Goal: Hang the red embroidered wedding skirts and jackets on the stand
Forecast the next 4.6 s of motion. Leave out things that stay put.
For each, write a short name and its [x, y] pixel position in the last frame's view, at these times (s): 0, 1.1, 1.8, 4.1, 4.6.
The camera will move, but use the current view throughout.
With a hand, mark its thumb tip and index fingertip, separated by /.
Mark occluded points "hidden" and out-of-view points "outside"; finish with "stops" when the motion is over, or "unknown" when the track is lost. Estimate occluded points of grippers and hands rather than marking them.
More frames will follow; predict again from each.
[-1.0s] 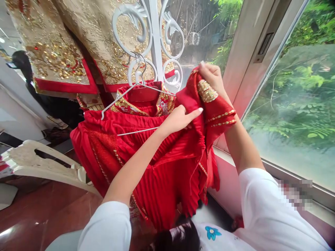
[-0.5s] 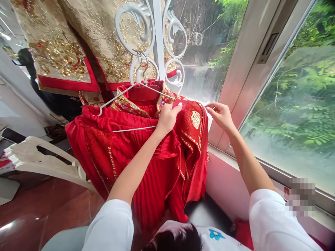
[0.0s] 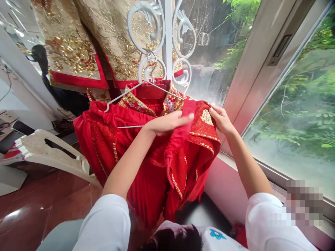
red pleated embroidered skirt: [147, 159] [149, 160] [129, 168] hidden [133, 165]
white wire hanger: [149, 102] [152, 104] [145, 107] [144, 107] [141, 106]
left hand: [194, 119]/[183, 126] [78, 122]/[87, 127] outside/[21, 86] unknown
right hand: [209, 109]/[202, 111] [115, 100]/[120, 102] [104, 97]/[113, 99] [112, 99]/[117, 102] [113, 97]/[117, 100]

